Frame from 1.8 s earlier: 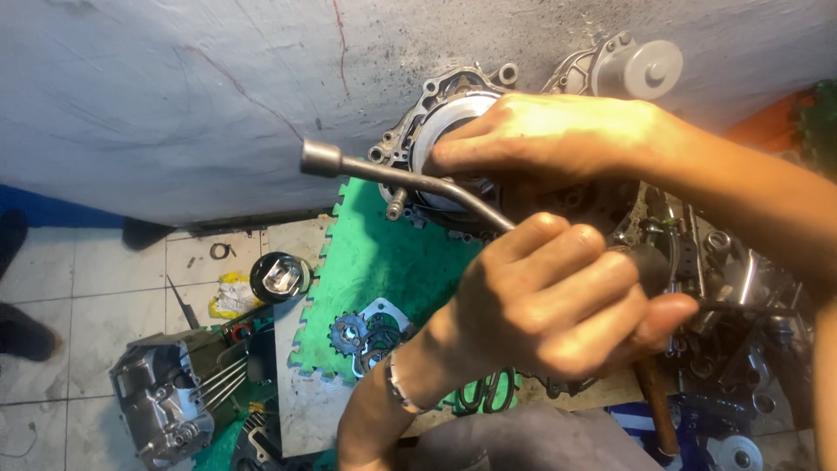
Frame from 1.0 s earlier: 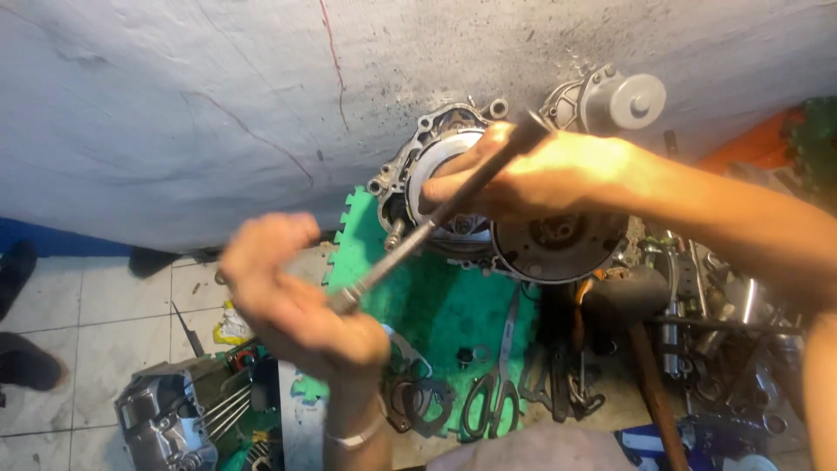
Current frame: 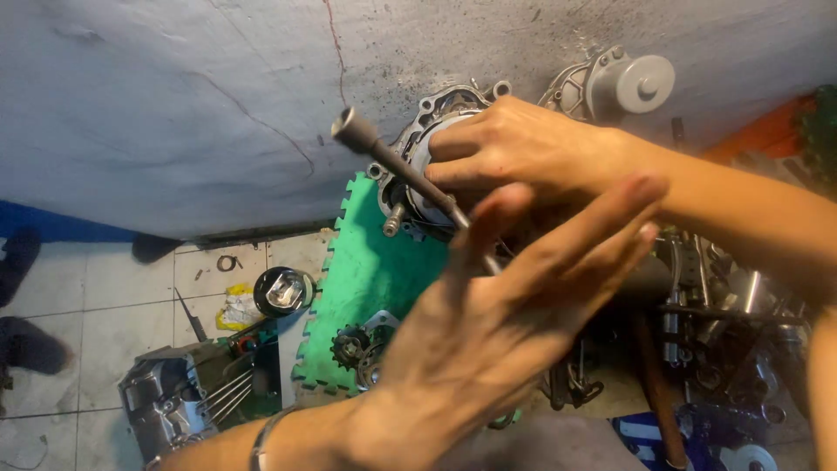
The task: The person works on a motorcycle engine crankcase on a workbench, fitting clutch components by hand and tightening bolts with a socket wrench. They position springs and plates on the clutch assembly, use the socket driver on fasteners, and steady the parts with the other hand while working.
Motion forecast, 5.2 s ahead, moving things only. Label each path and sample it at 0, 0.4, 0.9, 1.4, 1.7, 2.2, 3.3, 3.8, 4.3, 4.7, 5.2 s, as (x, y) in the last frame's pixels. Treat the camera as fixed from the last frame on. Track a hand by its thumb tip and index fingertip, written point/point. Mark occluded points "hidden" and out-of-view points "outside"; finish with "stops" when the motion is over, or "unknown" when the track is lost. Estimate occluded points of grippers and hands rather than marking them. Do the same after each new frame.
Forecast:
Y-shaped metal socket wrench: (447, 205) (495, 158) (475, 179) (452, 197) (454, 189) (782, 265) hidden hidden hidden (654, 174) (598, 173)
left hand: (571, 296)/(626, 227) (406, 258)/(371, 180) (420, 208)/(436, 173) (429, 195)/(439, 166) (431, 188)/(439, 153) (463, 190)/(450, 177) (445, 206)/(464, 185) (483, 140)/(470, 136) (490, 150)/(475, 138) (471, 174)/(462, 125) (473, 171)/(477, 101)
right hand: (474, 209)/(453, 182) (475, 165)/(448, 153) (484, 192)/(432, 174) (476, 200)/(442, 197) (479, 200)/(454, 179) (751, 294)/(803, 273) unknown

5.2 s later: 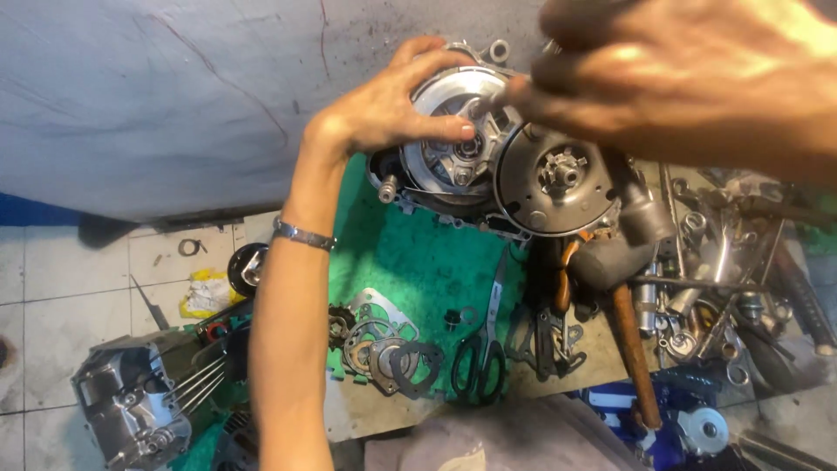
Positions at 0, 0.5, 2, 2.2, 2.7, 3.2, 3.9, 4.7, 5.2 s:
Y-shaped metal socket wrench: (602, 137) (487, 185) (595, 103) (600, 103) (601, 99) (595, 112) (574, 162) (589, 146) (593, 145)
left hand: (466, 138)/(469, 63) (452, 135)/(463, 51) (489, 118)/(480, 93) (464, 112)/(466, 105) (471, 124)/(477, 111) (457, 187)/(461, 173) (464, 179)/(451, 164) (470, 179)/(447, 172) (450, 193)/(453, 175)
right hand: (617, 87)/(517, 78) (525, 138)/(493, 101) (604, 92)/(585, 59) (604, 87)/(588, 56) (598, 88)/(575, 52) (601, 121)/(560, 72) (597, 128)/(510, 130) (630, 116)/(522, 119) (611, 119)/(524, 104)

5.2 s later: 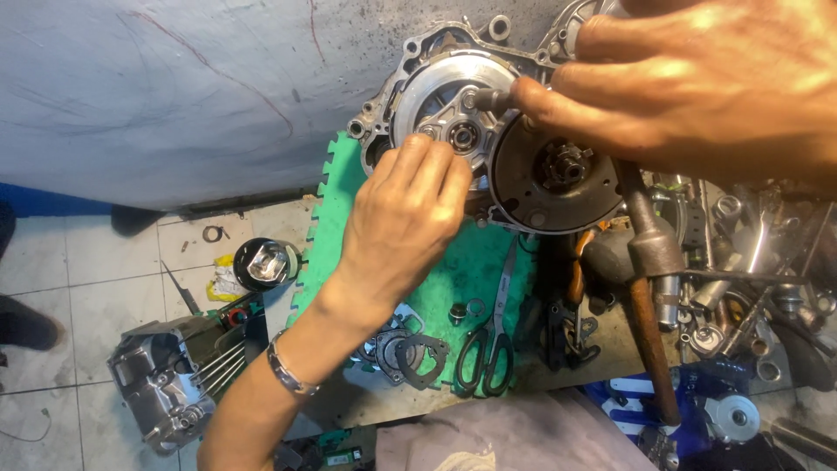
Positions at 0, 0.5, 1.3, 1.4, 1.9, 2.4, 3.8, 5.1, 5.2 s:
Y-shaped metal socket wrench: (612, 131) (615, 131) (623, 128) (625, 129) (643, 130) (649, 122) (494, 144) (520, 85) (531, 59)
left hand: (449, 190)/(452, 170) (455, 190)/(463, 169) (422, 155)/(436, 134) (424, 146)/(432, 132) (469, 116)/(457, 105) (416, 143)/(433, 85) (444, 130)/(429, 100) (450, 132)/(430, 118) (455, 134)/(433, 119)
right hand: (635, 99)/(532, 86) (625, 109)/(530, 83) (630, 102)/(538, 83) (631, 105)/(545, 83) (649, 123)/(564, 78) (637, 110)/(561, 74) (552, 111)/(548, 86) (529, 148)/(547, 147) (519, 133)/(548, 132)

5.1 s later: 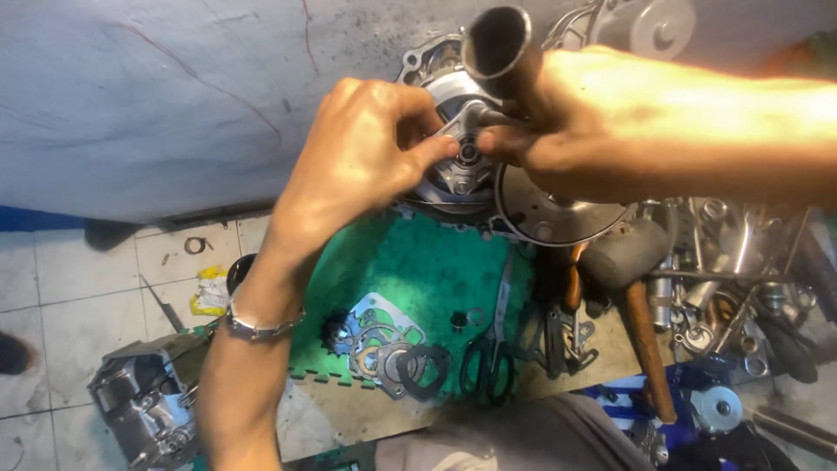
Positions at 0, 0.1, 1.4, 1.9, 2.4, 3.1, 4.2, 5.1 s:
Y-shaped metal socket wrench: (523, 98) (535, 74) (482, 195) (518, 144) (481, 258) (547, 172) (557, 223) (442, 167)
left hand: (454, 143)/(434, 129) (459, 145)/(437, 129) (433, 149)/(434, 117) (435, 155)/(439, 126) (439, 162)/(440, 132) (441, 195)/(426, 164) (451, 197)/(432, 173) (435, 164)/(420, 137)
right hand: (532, 159)/(549, 158) (523, 145)/(550, 144) (515, 233)/(522, 217) (555, 183)/(552, 160) (473, 233)/(487, 263) (605, 158)/(531, 179) (549, 199)/(513, 163) (475, 186)/(475, 163)

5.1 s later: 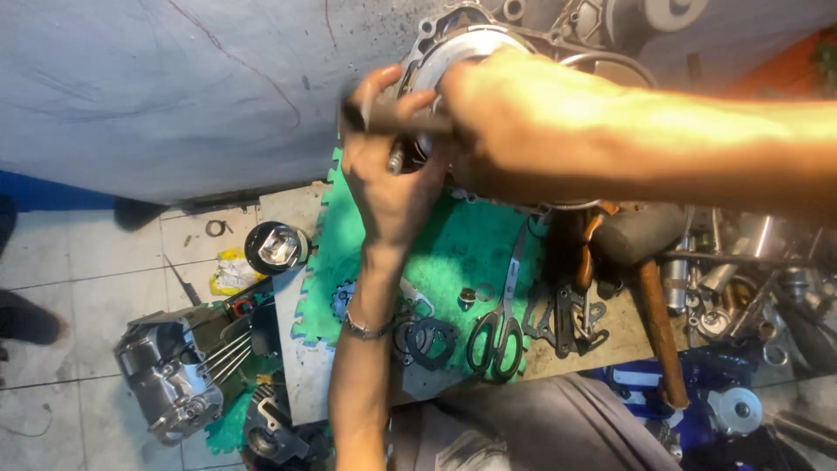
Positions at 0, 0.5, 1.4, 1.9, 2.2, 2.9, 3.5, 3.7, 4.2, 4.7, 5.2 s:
Y-shaped metal socket wrench: (445, 124) (518, 77) (487, 70) (500, 81) (442, 81) (539, 72) (465, 109) (440, 105) (554, 124) (449, 66) (477, 121)
left hand: (439, 128)/(424, 99) (423, 136)/(430, 86) (440, 119)/(437, 81) (451, 118)/(441, 82) (443, 124)/(450, 99) (474, 131)/(425, 43) (469, 156)/(441, 60) (439, 129)/(444, 92) (448, 130)/(451, 75) (433, 117)/(445, 81) (454, 129)/(444, 69)
right hand: (476, 141)/(476, 120) (517, 119)/(501, 82) (480, 103)/(491, 97) (488, 102)/(493, 91) (482, 129)/(491, 110) (533, 94)/(545, 90) (501, 112)/(509, 92) (498, 121)/(504, 95) (541, 105)/(544, 75) (499, 111)/(524, 92) (470, 139)/(487, 128)

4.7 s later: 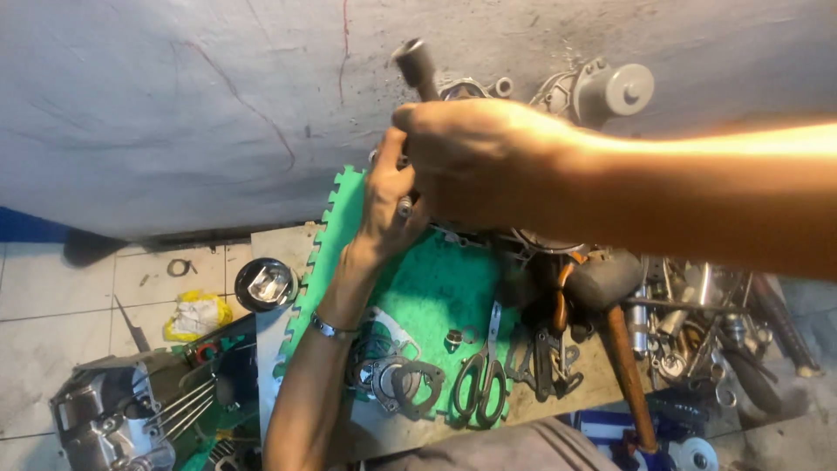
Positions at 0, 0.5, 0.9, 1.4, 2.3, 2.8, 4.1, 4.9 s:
Y-shaped metal socket wrench: (451, 144) (469, 187) (543, 159) (478, 161) (551, 155) (633, 146) (522, 125) (514, 108)
left hand: (432, 182)/(442, 154) (448, 192)/(444, 146) (449, 187)/(442, 153) (448, 189)/(442, 157) (446, 178)/(441, 164) (480, 164)/(464, 147) (473, 205)/(459, 195) (457, 220)/(454, 207)
right hand: (490, 181)/(511, 168) (464, 201)/(476, 193) (522, 154)/(531, 152) (498, 194)/(482, 179) (558, 129)/(528, 108) (613, 157)/(591, 140) (497, 157)/(468, 155) (484, 151)/(463, 138)

